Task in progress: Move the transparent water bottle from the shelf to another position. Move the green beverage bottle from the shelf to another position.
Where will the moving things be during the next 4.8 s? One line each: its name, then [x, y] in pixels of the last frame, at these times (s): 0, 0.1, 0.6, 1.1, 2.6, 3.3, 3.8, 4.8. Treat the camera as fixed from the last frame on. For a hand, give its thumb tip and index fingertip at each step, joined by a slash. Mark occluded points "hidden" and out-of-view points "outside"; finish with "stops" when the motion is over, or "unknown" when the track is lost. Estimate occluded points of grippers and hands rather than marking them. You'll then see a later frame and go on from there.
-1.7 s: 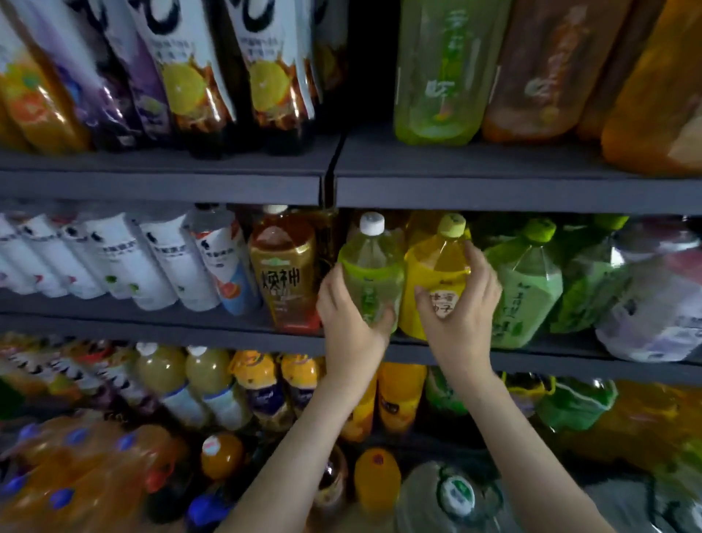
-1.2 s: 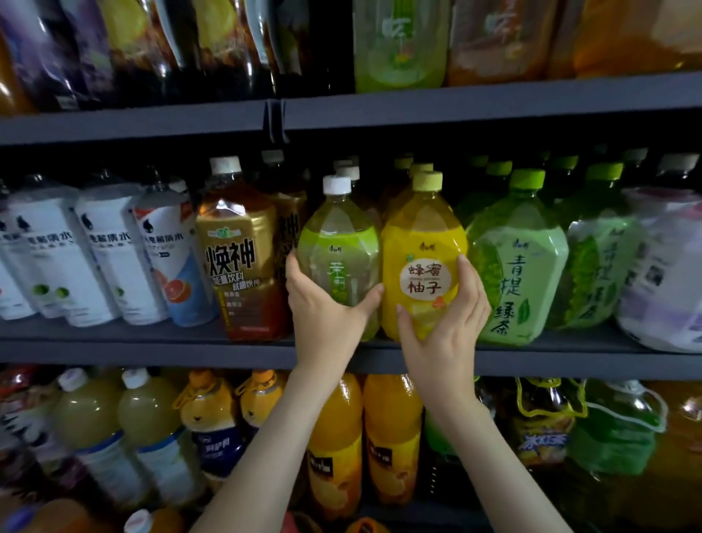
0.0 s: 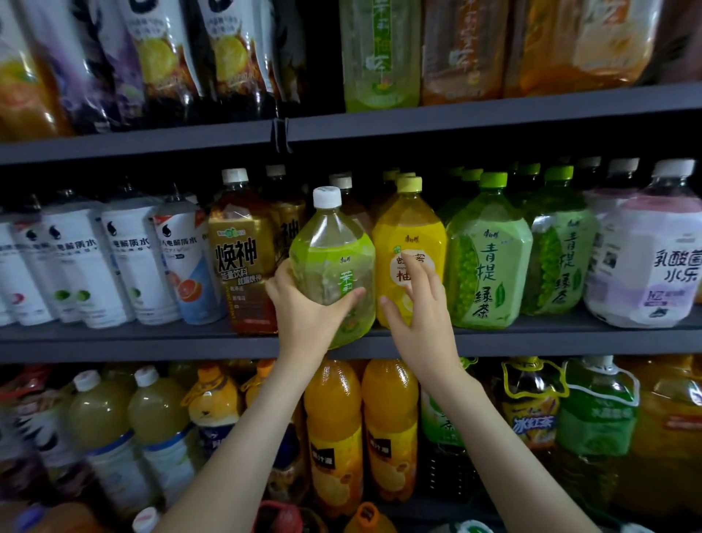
light green tea bottle with white cap: [332, 269] [335, 270] [399, 262] [506, 298] outside outside outside [484, 18]
left hand: [365, 289]/[301, 253] [367, 291]/[302, 256] [428, 306]/[358, 250] [475, 311]/[464, 256] outside/[615, 209] [697, 254]/[630, 191] outside [470, 46]/outside
right hand: [381, 295]/[401, 252] [378, 294]/[398, 253] [354, 322]/[438, 236] [486, 286]/[553, 264] outside outside outside outside

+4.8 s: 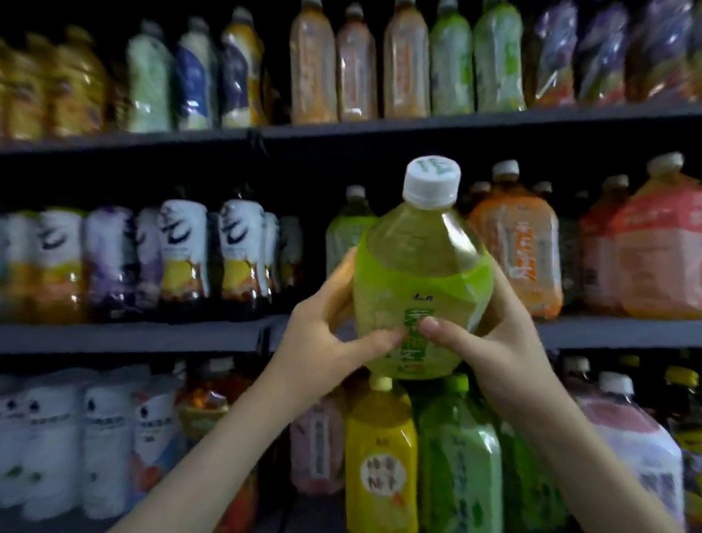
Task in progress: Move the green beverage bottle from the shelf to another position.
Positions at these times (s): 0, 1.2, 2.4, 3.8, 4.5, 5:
light green tea bottle with white cap: [422, 280] [357, 249] stops
left hand: [401, 331]/[372, 256] [379, 322]/[361, 279] [419, 486]/[337, 441] outside outside outside
right hand: [419, 323]/[441, 241] [392, 307]/[404, 266] [474, 484]/[496, 443] outside outside outside

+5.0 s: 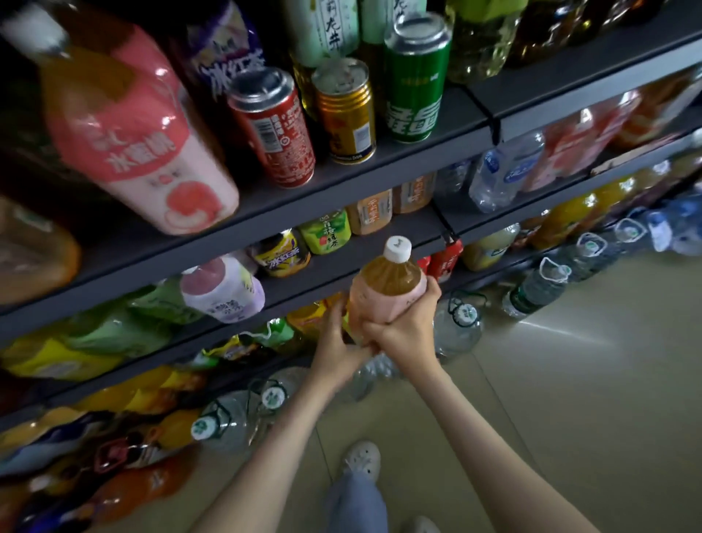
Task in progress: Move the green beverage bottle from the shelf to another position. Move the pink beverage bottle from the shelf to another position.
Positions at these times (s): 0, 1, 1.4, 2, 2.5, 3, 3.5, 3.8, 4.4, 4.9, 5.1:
pink peach oolong tea bottle: [386, 291] [27, 509] outside [9, 379] [8, 374] [14, 382] [14, 382] hidden hidden hidden hidden
left hand: [388, 343]/[359, 296] outside/[32, 486] outside [26, 401]/outside [33, 396]/[5, 395] [168, 375]/[164, 371] [326, 329]/[319, 324] [400, 309]/[394, 304] [625, 218]/[596, 218] outside outside
right hand: [359, 322]/[414, 274] [70, 524]/[105, 462] outside/[10, 422] [29, 406]/[43, 383] [49, 401]/[60, 384] [191, 360]/[199, 356] [337, 331]/[343, 323] [415, 313]/[410, 302] [639, 215]/[642, 215] outside outside

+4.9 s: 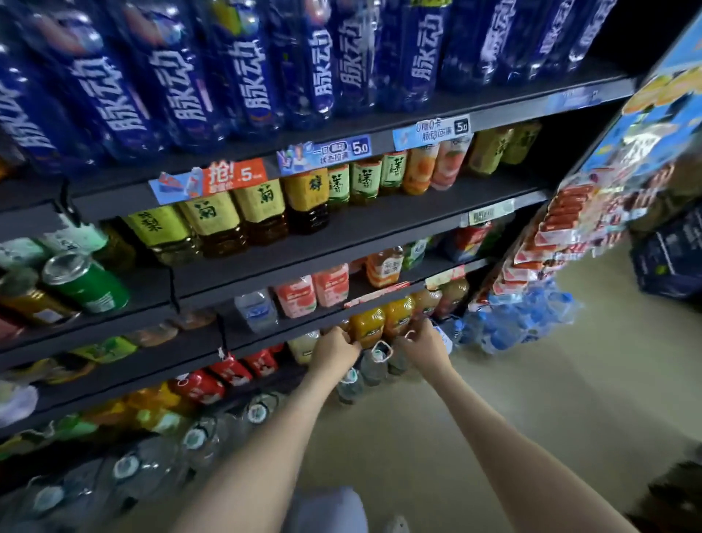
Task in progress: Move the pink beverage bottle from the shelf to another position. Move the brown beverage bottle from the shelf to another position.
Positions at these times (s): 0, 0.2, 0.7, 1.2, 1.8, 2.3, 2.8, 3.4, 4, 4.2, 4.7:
brown jasmine honey tea bottle: [384, 265] [384, 265] [384, 265] [385, 254] [385, 255] [392, 255] [399, 263] stops
green grape drink bottle with green cap: [415, 254] [415, 254] [415, 254] [419, 244] [426, 242] [424, 248] stops
left hand: [357, 342]/[351, 347] [377, 318]/[374, 324] [410, 295]/[392, 292] [401, 265]/[368, 260] [401, 266]/[368, 256] [410, 260]/[371, 255] [423, 265]/[413, 250] [419, 266]/[428, 240] [448, 285]/[441, 250] [460, 240]/[443, 209] [439, 94]/[408, 54]
right hand: [398, 335]/[410, 326] [414, 308]/[425, 304] [439, 295]/[449, 291] [410, 257]/[434, 234] [408, 250]/[434, 230] [405, 250]/[436, 226] [435, 248]/[460, 229] [459, 248]/[487, 229] [455, 261]/[456, 240] [465, 233]/[466, 210] [459, 78]/[469, 36]

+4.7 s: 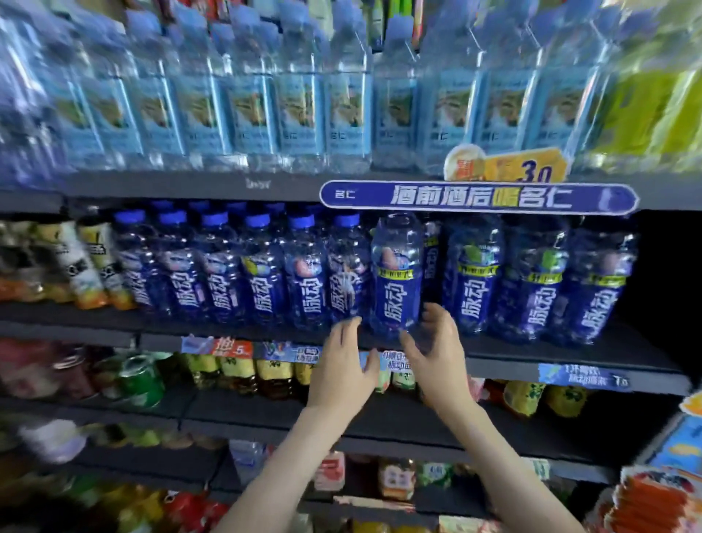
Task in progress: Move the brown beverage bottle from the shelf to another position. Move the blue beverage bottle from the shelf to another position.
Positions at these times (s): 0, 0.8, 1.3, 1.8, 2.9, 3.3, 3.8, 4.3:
clear water bottle with light blue label: [396, 101] [396, 101] [396, 101] [396, 101] [393, 89] [386, 74] [386, 74] hidden
left hand: [375, 342]/[359, 307] [360, 320]/[352, 260] [372, 281]/[371, 242] [463, 127]/[424, 67] [396, 147]/[386, 76] [392, 139]/[368, 71] [249, 144]/[242, 90] [97, 134]/[56, 79]
right hand: [401, 333]/[419, 304] [393, 307]/[427, 276] [403, 280]/[410, 261] [527, 130]/[591, 96] [470, 128]/[514, 119] [456, 126]/[546, 54] [331, 142]/[339, 56] [146, 140]/[156, 80]

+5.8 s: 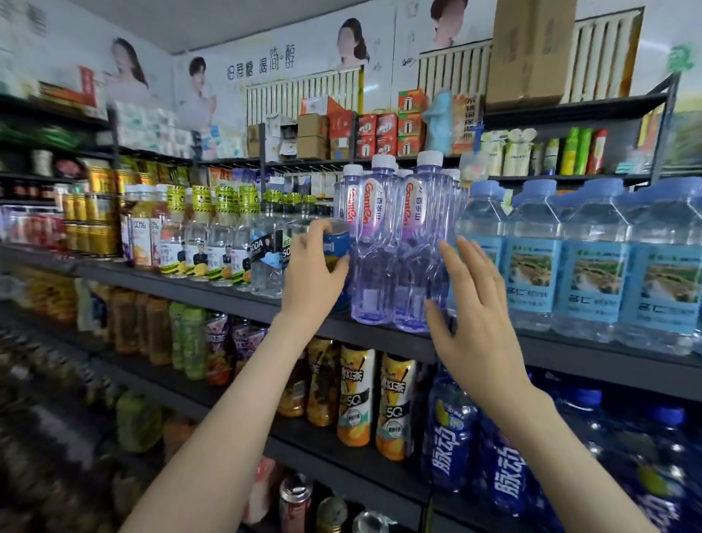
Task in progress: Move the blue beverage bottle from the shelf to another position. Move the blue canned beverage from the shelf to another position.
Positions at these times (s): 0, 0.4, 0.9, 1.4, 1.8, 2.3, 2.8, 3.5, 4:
blue can with yellow lemon picture: [337, 262] [254, 300] outside outside outside outside outside outside outside
left hand: [346, 251]/[332, 225] [259, 286]/[236, 256] outside outside outside outside outside outside outside
right hand: [428, 295]/[444, 241] [251, 342]/[286, 273] outside outside outside outside outside outside outside

